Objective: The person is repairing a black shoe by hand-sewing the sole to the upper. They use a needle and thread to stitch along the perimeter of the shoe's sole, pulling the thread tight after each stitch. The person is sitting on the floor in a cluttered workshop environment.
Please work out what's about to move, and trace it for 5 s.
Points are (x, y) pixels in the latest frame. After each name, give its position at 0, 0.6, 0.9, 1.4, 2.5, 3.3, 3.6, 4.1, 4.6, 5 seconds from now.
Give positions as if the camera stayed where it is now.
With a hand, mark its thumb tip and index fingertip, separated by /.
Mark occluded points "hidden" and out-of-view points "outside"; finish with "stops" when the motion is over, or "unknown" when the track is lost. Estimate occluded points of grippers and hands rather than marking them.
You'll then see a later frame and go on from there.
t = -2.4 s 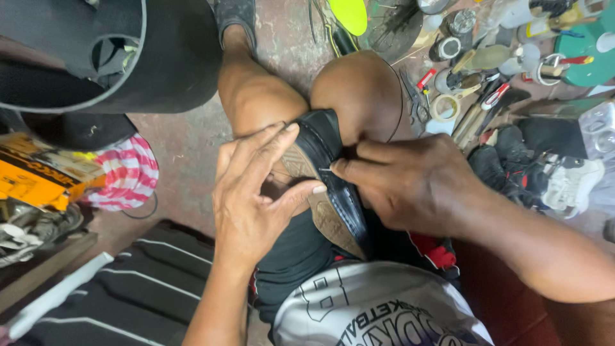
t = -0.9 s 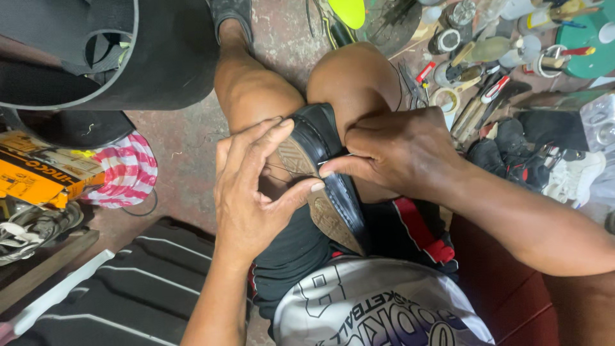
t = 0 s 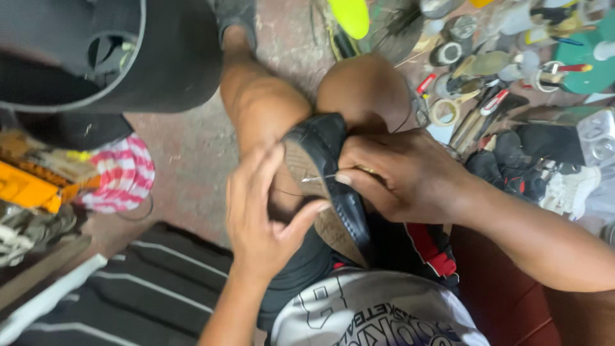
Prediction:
black shoe with tan sole: (332, 188) (330, 187) (331, 184) (330, 185) (329, 181) (343, 180) (338, 180) (345, 178) stops
stitching awl: (341, 175) (345, 170) (346, 168) (342, 172) (402, 146) (389, 172) (384, 181) (377, 184) (370, 188) (364, 191)
black thread: (293, 192) (291, 192) (306, 179) (307, 179) (357, 156) (381, 141) (412, 125) (383, 101) (379, 131) (409, 113)
left hand: (321, 200)/(274, 156) (253, 179)/(265, 186) (286, 176)/(300, 172) (297, 178)/(307, 173) (345, 184)/(296, 154) (353, 181)/(356, 178) (318, 178)/(313, 158) (373, 200)/(370, 124) (375, 197)/(344, 116) (364, 199)/(346, 136)
right hand: (341, 175)/(348, 169) (355, 176)/(354, 166) (359, 179)/(354, 166) (359, 181)/(354, 171) (377, 155)/(404, 144) (370, 204)/(382, 187) (367, 192)/(361, 174) (377, 174)/(375, 169) (501, 60)/(518, 43) (381, 183)/(367, 159)

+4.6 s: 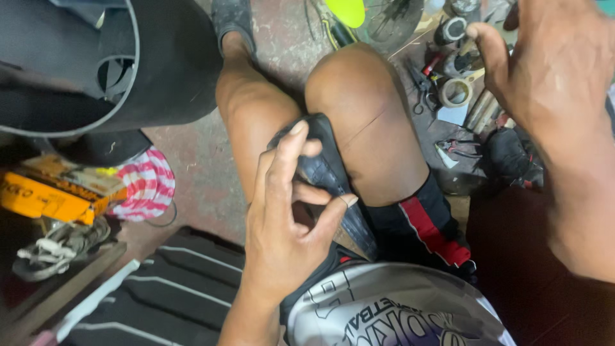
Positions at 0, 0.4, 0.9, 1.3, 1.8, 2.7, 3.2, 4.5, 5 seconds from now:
black shoe with tan sole: (325, 183) (326, 182) (314, 192) (318, 188) (314, 185) (316, 186) (321, 182) (315, 183) (321, 186)
stitching awl: (346, 191) (338, 196) (336, 181) (341, 174) (336, 173) (340, 170) (327, 154) (398, 147) (317, 182)
black thread: (365, 127) (369, 114) (301, 197) (301, 190) (290, 190) (273, 181) (290, 188) (261, 182) (376, 97)
left hand: (349, 202)/(295, 129) (336, 205)/(301, 148) (299, 208)/(287, 200) (285, 193)/(280, 188) (256, 198)/(272, 198) (283, 202)/(240, 172) (272, 174)/(262, 209) (195, 184)/(179, 183) (317, 192)/(270, 131)
right hand: (475, 40)/(490, 18) (355, 186)/(338, 164) (311, 209)/(308, 164) (312, 200)/(311, 161) (307, 198)/(303, 159) (326, 208)/(327, 123) (306, 203)/(314, 127) (413, 114)/(392, 116) (347, 191)/(326, 175)

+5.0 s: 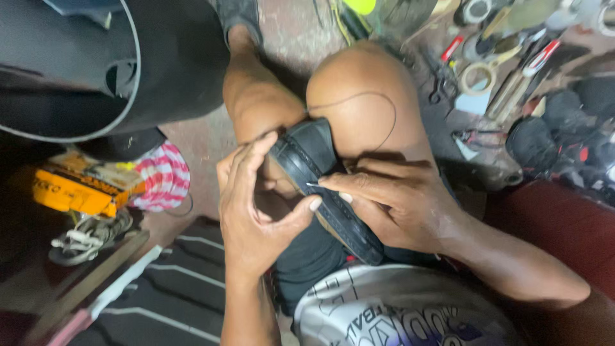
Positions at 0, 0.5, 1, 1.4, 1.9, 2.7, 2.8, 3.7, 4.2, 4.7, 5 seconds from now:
black shoe with tan sole: (325, 190) (320, 189) (319, 190) (323, 194) (320, 197) (323, 200) (325, 200) (329, 196) (330, 194) (331, 196) (335, 198)
stitching awl: (321, 185) (317, 185) (319, 181) (325, 177) (337, 164) (326, 180) (328, 179) (328, 182) (330, 181) (362, 161) (435, 153)
black thread: (389, 101) (389, 101) (389, 101) (389, 101) (389, 101) (296, 192) (297, 193) (303, 186) (304, 182) (306, 193) (377, 152)
left hand: (321, 195)/(273, 133) (321, 197)/(272, 135) (321, 198)/(272, 139) (320, 200)/(272, 140) (314, 198)/(260, 149) (261, 189)/(275, 187) (266, 191)/(272, 182) (287, 193)/(292, 183) (301, 191)/(291, 182) (315, 191)/(299, 184) (340, 189)/(286, 167)
right hand: (352, 195)/(330, 179) (351, 201)/(326, 181) (364, 210)/(330, 182) (359, 176)/(331, 171) (330, 172)/(339, 161) (338, 184)/(334, 176) (344, 185)/(338, 176) (344, 191)/(340, 180) (351, 189)/(351, 183) (339, 186)/(392, 159) (390, 155)/(425, 145)

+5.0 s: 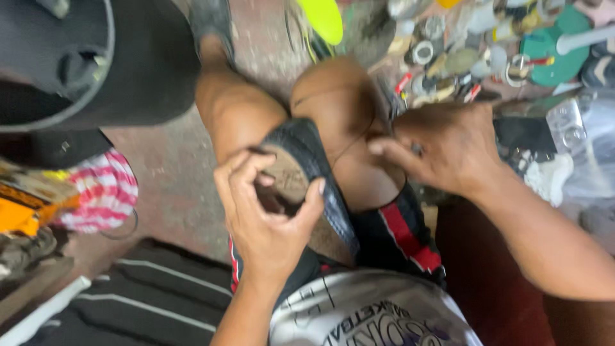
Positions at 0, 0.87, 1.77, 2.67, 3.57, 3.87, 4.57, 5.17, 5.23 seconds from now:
stitching awl: (404, 145) (352, 186) hidden (333, 171) (340, 167) (326, 150) (379, 152) (326, 178) (324, 177)
black thread: (348, 149) (285, 183) (342, 130) (255, 204) (234, 149) (237, 150) (235, 149) (263, 141) (251, 154)
left hand: (318, 178)/(266, 153) (274, 187)/(267, 163) (330, 197)/(247, 125) (208, 206)/(229, 205) (294, 194)/(248, 158) (285, 189)/(266, 206) (273, 182)/(263, 176) (282, 190)/(261, 202) (252, 188)/(243, 190)
right hand: (364, 147)/(393, 138) (342, 196)/(333, 174) (419, 123)/(411, 95) (302, 194)/(299, 151) (329, 210)/(330, 115) (310, 217)/(313, 111) (345, 160)/(352, 160) (291, 173)/(309, 178) (306, 164)/(319, 170)

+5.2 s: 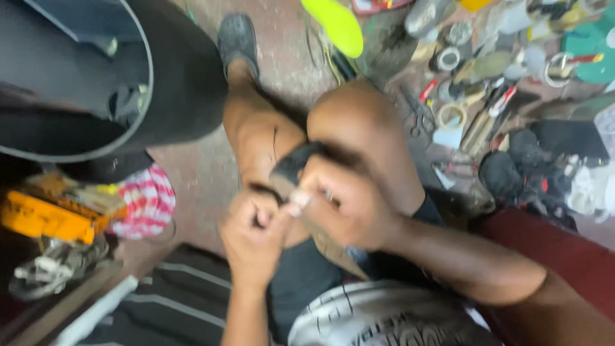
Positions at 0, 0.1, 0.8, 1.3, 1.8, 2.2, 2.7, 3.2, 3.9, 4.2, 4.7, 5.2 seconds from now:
black shoe with tan sole: (315, 204) (315, 204) (319, 197) (314, 199) (312, 208) (307, 216) (319, 206) (332, 227) (321, 205) (318, 201) (315, 194) (323, 194)
stitching awl: (329, 196) (327, 195) (310, 188) (307, 188) (313, 186) (322, 182) (347, 165) (351, 197) (324, 185) (323, 180) (352, 160) (432, 144)
black thread: (275, 154) (264, 167) (364, 114) (364, 114) (364, 114) (364, 114) (292, 185) (294, 211) (303, 185) (303, 179) (341, 164) (363, 154)
left hand: (292, 203)/(271, 214) (263, 200)/(255, 203) (317, 199)/(270, 141) (316, 204)/(265, 148) (310, 205)/(268, 151) (305, 208)/(264, 157) (301, 202)/(261, 180) (265, 213)/(282, 214) (305, 197)/(296, 189) (301, 189)/(285, 177) (315, 190)/(282, 182) (330, 192)/(290, 172)
right hand: (294, 191)/(312, 196) (309, 182)/(322, 188) (345, 199)/(318, 183) (342, 200)/(315, 182) (349, 192)/(321, 183) (327, 185)/(318, 181) (337, 179)/(340, 173) (347, 201)/(346, 195) (338, 193)/(337, 183) (331, 195)/(341, 180) (335, 184)/(373, 160) (384, 143)/(419, 142)

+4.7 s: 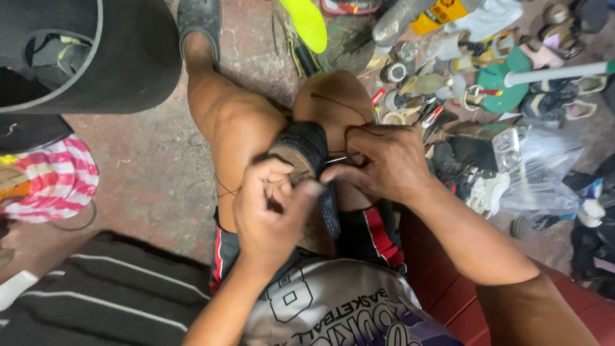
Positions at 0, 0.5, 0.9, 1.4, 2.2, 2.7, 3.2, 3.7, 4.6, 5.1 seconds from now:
black shoe with tan sole: (309, 185) (317, 185) (330, 185) (325, 186) (329, 185) (336, 181) (315, 184) (316, 186) (322, 186) (345, 183)
stitching awl: (344, 158) (415, 151) (416, 180) (354, 181) (349, 192) (346, 199) (338, 172) (340, 170) (344, 166) (366, 161)
black thread: (322, 163) (344, 156) (339, 169) (344, 112) (339, 161) (354, 127) (280, 197) (248, 190) (275, 210) (269, 191)
left hand: (314, 180)/(284, 168) (329, 182)/(301, 157) (359, 205)/(347, 170) (291, 180)/(282, 167) (359, 216)/(317, 137) (346, 204)/(300, 142) (277, 199)/(267, 221) (164, 195)/(147, 198) (247, 172)/(254, 195) (305, 181)/(281, 189)
right hand: (326, 178)/(363, 160) (377, 145)/(404, 148) (385, 177)/(420, 176) (337, 207)/(341, 158) (377, 147)/(380, 140) (363, 188)/(349, 170) (309, 200)/(317, 153) (308, 183)/(316, 146) (323, 207)/(334, 140) (344, 168)/(353, 176)

